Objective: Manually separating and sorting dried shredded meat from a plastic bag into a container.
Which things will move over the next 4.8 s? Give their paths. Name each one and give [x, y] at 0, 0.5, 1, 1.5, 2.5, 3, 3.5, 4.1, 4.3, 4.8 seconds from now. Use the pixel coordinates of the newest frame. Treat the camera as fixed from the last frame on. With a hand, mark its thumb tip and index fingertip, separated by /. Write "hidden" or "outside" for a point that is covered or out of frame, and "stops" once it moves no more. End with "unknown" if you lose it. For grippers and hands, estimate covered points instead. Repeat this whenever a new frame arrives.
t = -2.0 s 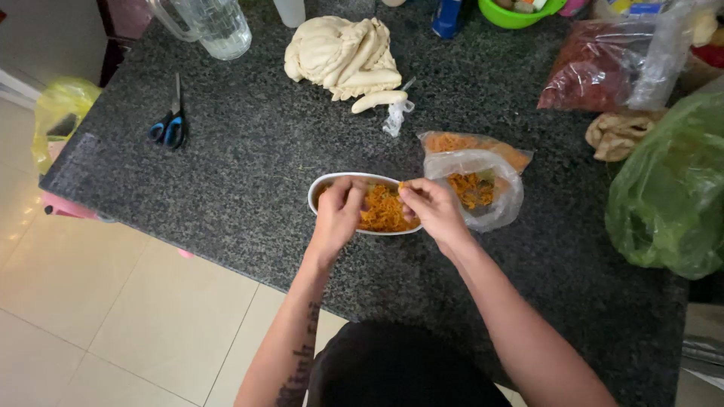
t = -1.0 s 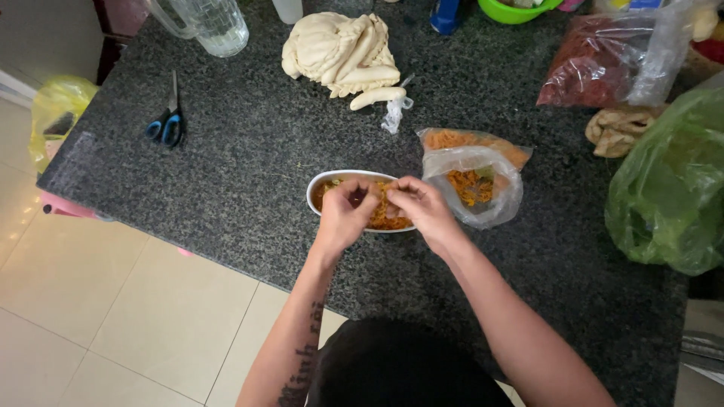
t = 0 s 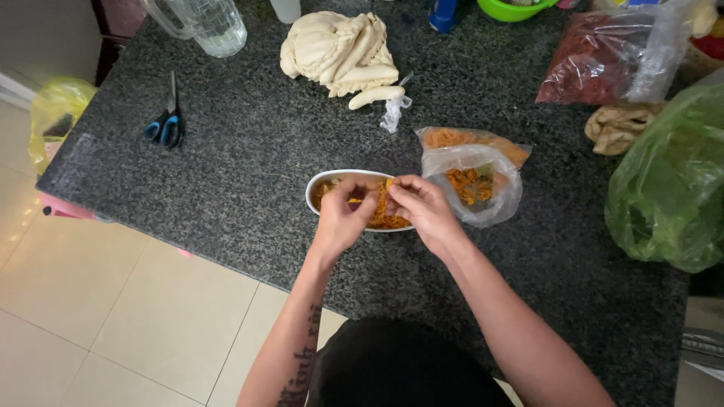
small clump of orange shredded meat: [389, 184] [384, 189] [385, 193] [395, 186] [381, 195] [384, 198] [401, 189] [406, 198] hidden hidden
left hand: [377, 197]/[373, 196] [381, 202]/[380, 200] [368, 188]/[371, 196] [375, 193]/[369, 190] [379, 200]/[375, 199] [382, 204]/[379, 204] [370, 196]/[368, 199] [344, 193]/[346, 188] [354, 195]/[353, 200] [368, 196]/[367, 196]
right hand: [389, 187]/[390, 183] [386, 192]/[388, 182] [385, 194]/[384, 193] [395, 193]/[394, 186] [383, 203]/[382, 193] [385, 200]/[390, 198] [405, 185]/[400, 187] [412, 196]/[406, 188] [451, 196]/[445, 193] [454, 196]/[456, 172]

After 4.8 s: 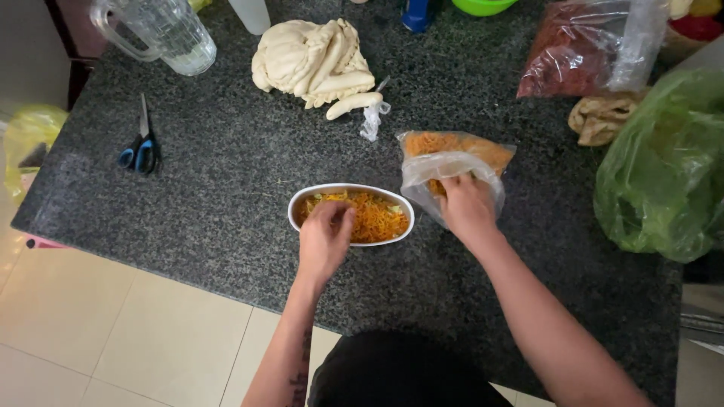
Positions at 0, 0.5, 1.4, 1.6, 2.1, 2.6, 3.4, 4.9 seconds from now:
clump of orange dried shredded meat: hidden [448, 184] [379, 205] [370, 206] [374, 214] [377, 217] [365, 210] [363, 216]
left hand: [351, 211]/[350, 211] [350, 213]/[350, 213] [377, 216]/[377, 199] [359, 213]/[362, 199] [370, 219]/[369, 204] [355, 210]/[354, 210] [350, 205]/[351, 207] [360, 219]/[356, 217]
right hand: [441, 200]/[441, 176] [448, 189]/[450, 184] [377, 204]/[373, 205] [373, 204]/[371, 201] [381, 197]/[373, 194] [369, 205]/[365, 199] [364, 211]/[366, 209] [364, 217]/[365, 213]

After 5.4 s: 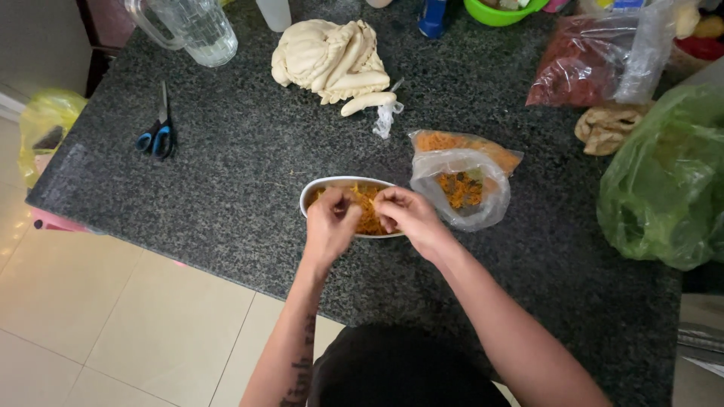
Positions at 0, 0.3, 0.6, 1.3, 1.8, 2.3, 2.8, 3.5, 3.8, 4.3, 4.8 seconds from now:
left hand: [357, 206]/[353, 208] [369, 205]/[365, 203] [368, 206]/[363, 202] [381, 218]/[379, 203] [371, 206]/[371, 201] [365, 203]/[363, 199] [362, 203]/[364, 203] [363, 204]/[362, 201] [362, 201]/[362, 200] [367, 199]/[367, 199] [371, 205]/[369, 201]
right hand: [375, 207]/[376, 205] [372, 207]/[375, 202] [374, 210]/[374, 205] [384, 202]/[375, 186] [382, 207]/[379, 189] [385, 199]/[376, 199] [370, 209]/[366, 204] [376, 203]/[371, 200] stops

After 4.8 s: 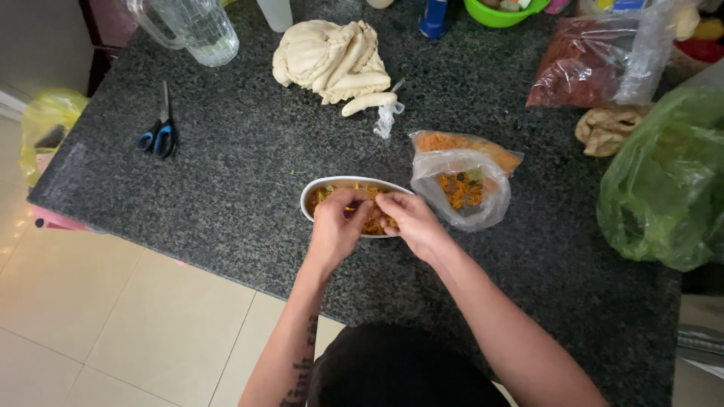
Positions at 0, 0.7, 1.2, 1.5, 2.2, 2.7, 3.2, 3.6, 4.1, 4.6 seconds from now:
left hand: [371, 206]/[369, 202] [364, 198]/[363, 200] [363, 203]/[363, 198] [368, 204]/[368, 202] [348, 198]/[350, 205] [367, 204]/[370, 209] [367, 203]/[367, 207] [369, 209]/[367, 210] [367, 208]/[365, 211] [372, 215]/[372, 215]
right hand: [378, 198]/[373, 204] [372, 202]/[373, 205] [373, 203]/[373, 206] [373, 203]/[372, 209] [380, 203]/[377, 203] [373, 200]/[371, 196] [378, 197]/[371, 196] [373, 204]/[371, 198] [371, 211]/[371, 204] [376, 211]/[376, 209]

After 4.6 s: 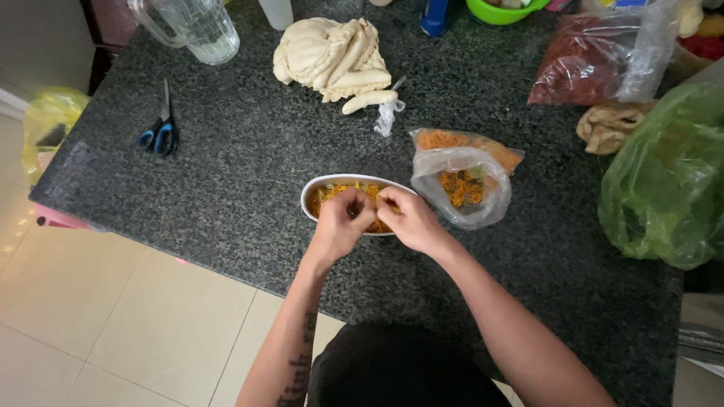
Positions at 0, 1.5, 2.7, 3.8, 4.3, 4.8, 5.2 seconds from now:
clump of orange dried shredded meat: [376, 206] [375, 207] [381, 197] [386, 189] [368, 194] [369, 195] [375, 192]
left hand: [372, 212]/[373, 213] [366, 205]/[367, 203] [375, 204]/[374, 203] [389, 213]/[379, 202] [359, 197]/[361, 190] [365, 200]/[363, 198] [363, 198]/[364, 198]
right hand: [377, 208]/[376, 207] [383, 211]/[375, 197] [384, 201]/[376, 189] [387, 184]/[383, 182] [387, 187]/[383, 182] [374, 193]/[374, 193] [382, 191]/[383, 188]

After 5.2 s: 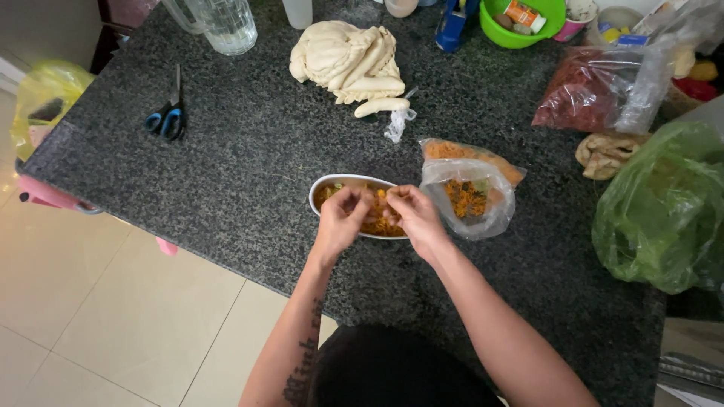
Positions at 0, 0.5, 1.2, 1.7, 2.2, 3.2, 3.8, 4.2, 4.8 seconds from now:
left hand: [370, 200]/[370, 201] [375, 206]/[376, 207] [362, 198]/[368, 208] [361, 194]/[360, 201] [378, 207]/[375, 206] [374, 214]/[373, 211] [366, 211]/[366, 209] [368, 212]/[367, 203] [376, 216]/[373, 214]
right hand: [388, 195]/[389, 193] [388, 202]/[384, 197] [391, 195]/[388, 193] [381, 202]/[379, 202] [379, 202]/[379, 205] [381, 202]/[380, 196] [394, 202]/[389, 202] [384, 202]/[382, 199] [376, 212]/[377, 206]

